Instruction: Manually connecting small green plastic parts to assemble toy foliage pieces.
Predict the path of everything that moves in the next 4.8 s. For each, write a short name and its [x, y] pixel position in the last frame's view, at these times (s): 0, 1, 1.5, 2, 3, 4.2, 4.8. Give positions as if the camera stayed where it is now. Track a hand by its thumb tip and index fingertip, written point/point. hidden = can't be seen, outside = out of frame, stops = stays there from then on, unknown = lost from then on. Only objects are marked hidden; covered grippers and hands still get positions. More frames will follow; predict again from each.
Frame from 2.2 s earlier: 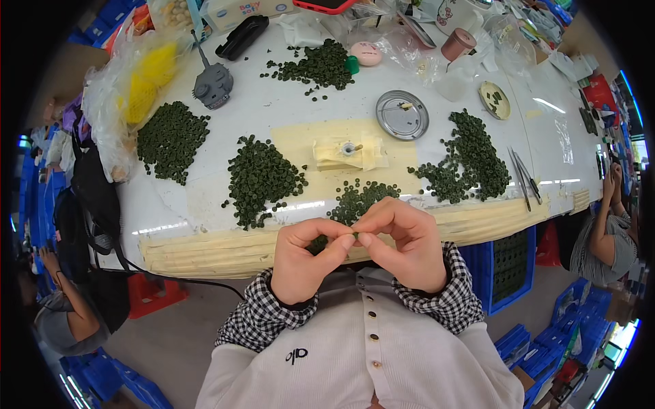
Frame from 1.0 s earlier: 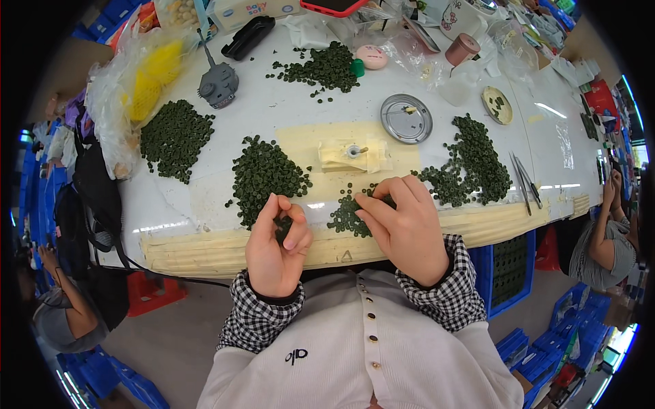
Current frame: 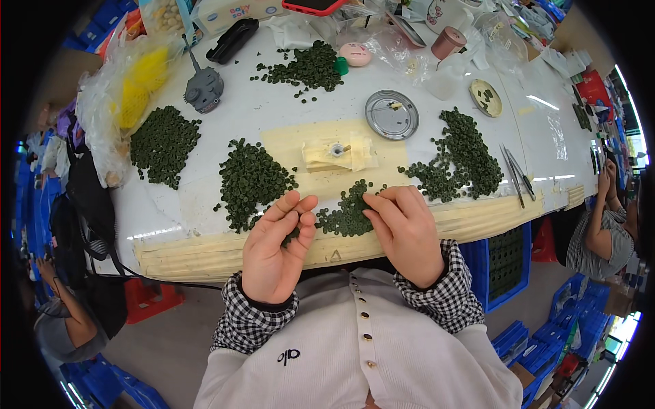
handful of small green plastic parts: [291, 233] hidden hidden hidden hidden [305, 238] [308, 242]
small green plastic part: hidden [360, 204] [351, 207] [350, 211] [349, 219] [343, 228] [349, 234]
left hand: [288, 213]/[297, 195] [314, 221]/[329, 212] [324, 218]/[336, 203] [321, 219]/[333, 201] [321, 218]/[333, 201] [339, 240]/[336, 224] [342, 242]/[343, 229]
right hand: [373, 215]/[376, 199] [368, 210]/[367, 204] [361, 210]/[362, 202] [362, 218]/[361, 207] [362, 220]/[356, 207] [357, 231]/[355, 221] [360, 238]/[359, 229]

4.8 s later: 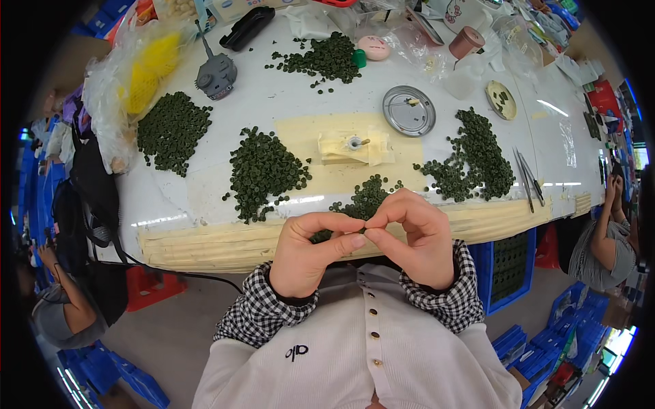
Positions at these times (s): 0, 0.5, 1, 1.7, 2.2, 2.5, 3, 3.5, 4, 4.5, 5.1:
handful of small green plastic parts: [320, 236] [325, 237] [321, 239] [320, 242] [277, 219] [300, 229] [310, 238] hidden hidden hidden hidden
small green plastic part: hidden hidden hidden hidden hidden hidden [372, 201] [376, 198] [380, 198] [365, 213] [357, 217]
left hand: [356, 237]/[357, 224] [352, 232]/[362, 230] [353, 233]/[358, 232] [351, 234]/[355, 231] [268, 194]/[281, 195] [300, 206]/[310, 181] [302, 201]/[331, 205] [323, 208]/[341, 199] [334, 212]/[348, 199] [330, 211]/[347, 209] [335, 218]/[349, 208]
right hand: [374, 234]/[374, 225] [372, 231]/[377, 221] [373, 233]/[373, 224] [370, 235]/[371, 227] [397, 204]/[401, 196] [380, 208]/[384, 200] [383, 205]/[386, 200] [387, 203]/[382, 195] [388, 204]/[380, 194] [376, 219]/[373, 207] [374, 219]/[371, 210]

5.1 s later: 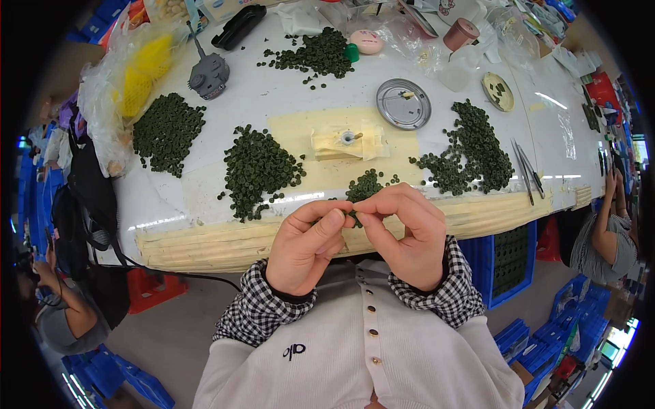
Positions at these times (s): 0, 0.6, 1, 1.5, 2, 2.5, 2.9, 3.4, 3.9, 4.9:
handful of small green plastic parts: hidden hidden [316, 222] [312, 229] [311, 232] [309, 233] [304, 231] [296, 228] [324, 236] [319, 231]
left hand: [330, 214]/[344, 204] [333, 214]/[343, 204] [339, 219]/[348, 206] [342, 223]/[347, 209] [343, 222]/[348, 207] [341, 221]/[346, 210] [279, 188]/[288, 174] [287, 194]/[305, 178] [323, 203]/[349, 194] [331, 214]/[345, 202]

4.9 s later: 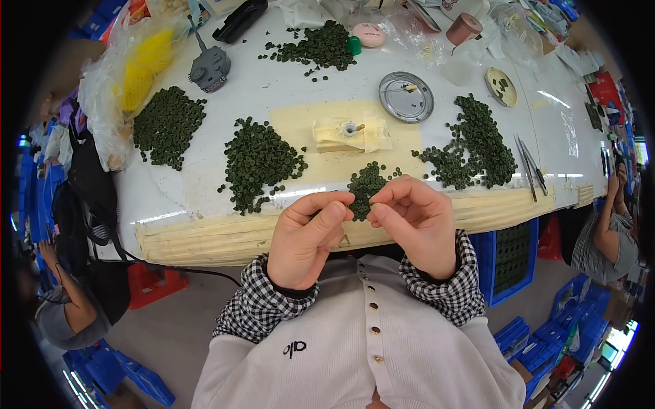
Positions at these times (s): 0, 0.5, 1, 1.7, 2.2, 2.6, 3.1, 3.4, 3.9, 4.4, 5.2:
handful of small green plastic parts: [320, 224] [318, 221] [313, 222] [328, 228] [322, 232] [319, 232] [319, 233] [317, 236] [269, 209] [286, 217] [327, 230]
small green plastic part: [370, 204] [363, 207] [356, 209] [365, 228] [365, 223] [359, 223] [360, 219] [359, 222] hidden hidden hidden
left hand: [332, 207]/[347, 195] [350, 221]/[354, 200] [351, 219]/[350, 200] [352, 229]/[361, 223] [355, 227]/[360, 225] [350, 224]/[356, 222] [352, 223]/[356, 219] [350, 227]/[353, 221] [256, 185]/[269, 185] [276, 192]/[294, 174] [334, 208]/[348, 191]
right hand: [378, 213]/[375, 202] [376, 210]/[374, 202] [371, 215]/[372, 202] [372, 231]/[376, 218] [377, 226]/[378, 216] [370, 225]/[369, 215] [372, 223]/[371, 215] [369, 225]/[368, 217] [382, 199]/[387, 184] [374, 193]/[376, 186] [383, 199]/[373, 187]

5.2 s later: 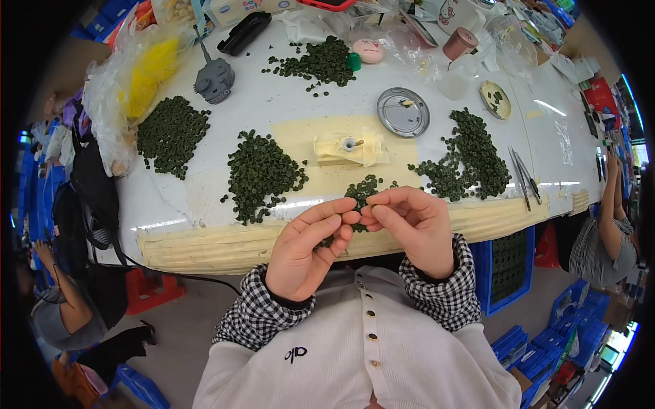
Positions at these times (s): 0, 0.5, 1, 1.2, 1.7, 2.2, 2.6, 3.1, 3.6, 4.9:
handful of small green plastic parts: [326, 240] [328, 245] [324, 238] [323, 236] [320, 229] [317, 234] [319, 233] [321, 232] [321, 237] hidden
small green plastic part: [369, 206] [365, 210] [361, 211] [363, 212] [358, 219] [357, 224] [352, 221] [359, 220] [359, 222] [321, 199]
left hand: [333, 220]/[347, 203] [336, 221]/[348, 207] [345, 219]/[357, 203] [340, 217]/[350, 203] [345, 228]/[350, 213] [348, 232]/[354, 219] [342, 224]/[351, 213] [348, 225]/[356, 221] [350, 229]/[356, 222] [308, 204]/[320, 202]
right hand: [380, 211]/[371, 199] [375, 216]/[366, 204] [374, 217]/[376, 209] [376, 217]/[378, 209] [372, 224]/[374, 216] [369, 227]/[370, 219] [369, 231]/[366, 219] [373, 227]/[372, 217] [373, 226]/[370, 217] [369, 223]/[361, 214]

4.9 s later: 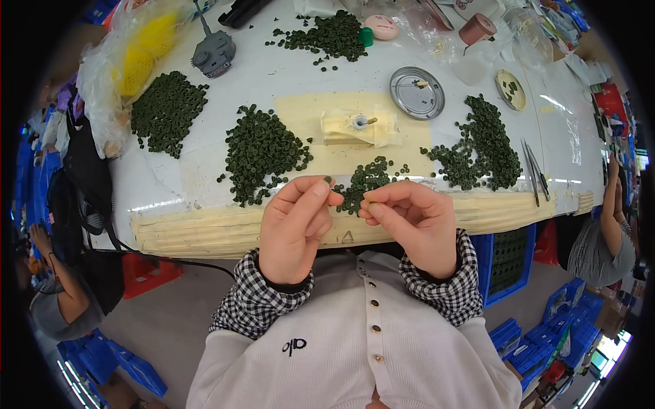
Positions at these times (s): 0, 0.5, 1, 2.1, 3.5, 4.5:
handful of small green plastic parts: hidden [304, 216] [320, 222] hidden [317, 216] [317, 213]
left hand: [313, 185]/[326, 184] [302, 181]/[322, 179] [315, 186]/[347, 187] [338, 203]/[352, 191] [358, 213]/[358, 198] [352, 207]/[355, 195]

